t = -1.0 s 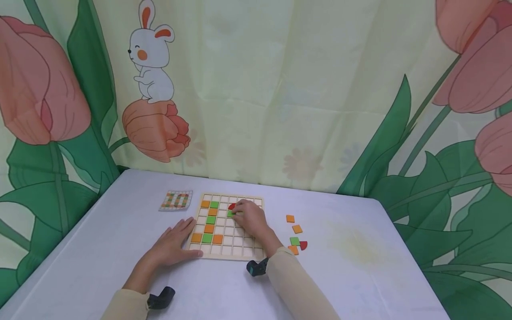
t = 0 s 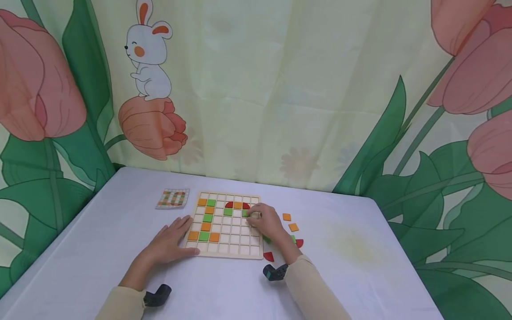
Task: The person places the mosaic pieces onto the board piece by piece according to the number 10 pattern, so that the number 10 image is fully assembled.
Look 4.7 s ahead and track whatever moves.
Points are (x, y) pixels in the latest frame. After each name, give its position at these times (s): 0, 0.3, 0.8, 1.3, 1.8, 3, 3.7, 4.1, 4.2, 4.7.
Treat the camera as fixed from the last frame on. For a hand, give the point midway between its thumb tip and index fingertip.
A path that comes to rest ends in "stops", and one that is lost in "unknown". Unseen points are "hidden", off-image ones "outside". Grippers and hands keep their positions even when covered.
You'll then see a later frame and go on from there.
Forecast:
orange square tile: (294, 228) (294, 228) (293, 227) (293, 226) (291, 226) (251, 223) (245, 222) stops
right hand: (248, 218) (257, 220) (275, 224) (293, 228) (292, 227) (253, 224) (249, 223) (271, 219) (276, 218) (289, 217)

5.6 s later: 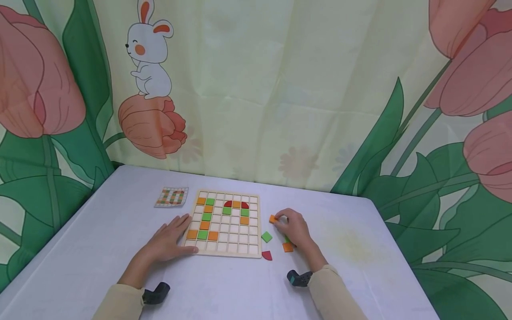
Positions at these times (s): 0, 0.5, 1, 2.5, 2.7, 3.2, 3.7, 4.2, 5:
orange square tile: (273, 219) (259, 220) (239, 219) (226, 219) stops
green square tile: (266, 237) (266, 237) (266, 237) (266, 237) (266, 237) (266, 237) (267, 235) (258, 232) (244, 229)
right hand: (277, 222) (261, 222) (243, 222) (241, 221) (248, 222) (269, 232) (269, 238) (262, 236) (247, 232)

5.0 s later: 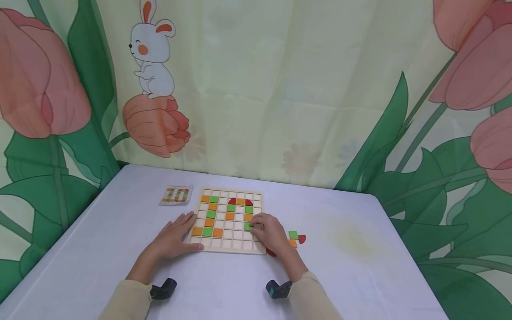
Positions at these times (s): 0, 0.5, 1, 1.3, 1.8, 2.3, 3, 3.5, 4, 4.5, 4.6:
green square tile: (293, 235) (293, 235) (293, 235) (293, 235) (293, 235) (286, 233) (258, 228) (241, 228) (230, 227) stops
right hand: (251, 229) (258, 228) (278, 230) (289, 232) (295, 237) (289, 234) (259, 230) (243, 230) (232, 229) (234, 227) (237, 227)

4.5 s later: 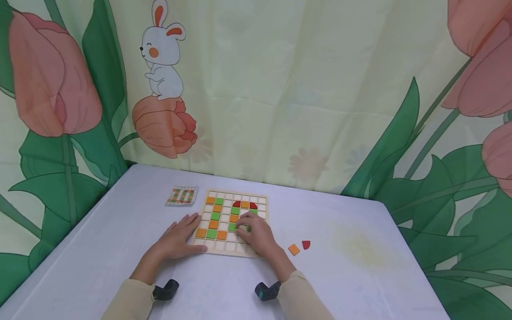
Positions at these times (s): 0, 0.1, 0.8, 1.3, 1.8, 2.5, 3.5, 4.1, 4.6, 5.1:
red quarter-circle tile: (275, 256) (275, 256) (275, 256) (275, 254) (271, 248) (235, 235) stops
right hand: (238, 230) (241, 229) (272, 240) (274, 255) (270, 251) (236, 239) (234, 238) (249, 235) (279, 242) (294, 248)

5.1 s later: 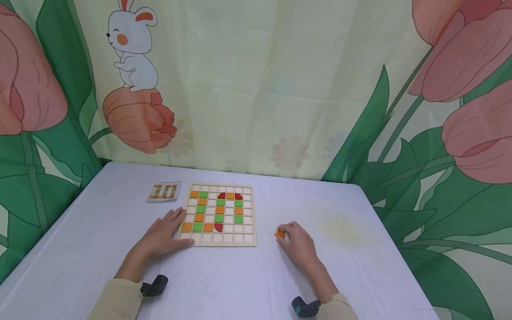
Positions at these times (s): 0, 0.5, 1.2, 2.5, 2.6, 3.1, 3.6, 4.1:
orange square tile: (280, 234) (272, 232) (233, 231) (229, 229) stops
red quarter-circle tile: (292, 230) (292, 230) (292, 230) hidden hidden (291, 229) (288, 230) (260, 229)
right hand: (281, 236) (274, 234) (236, 232) (267, 230) (274, 231) (291, 231) (288, 232) (261, 231)

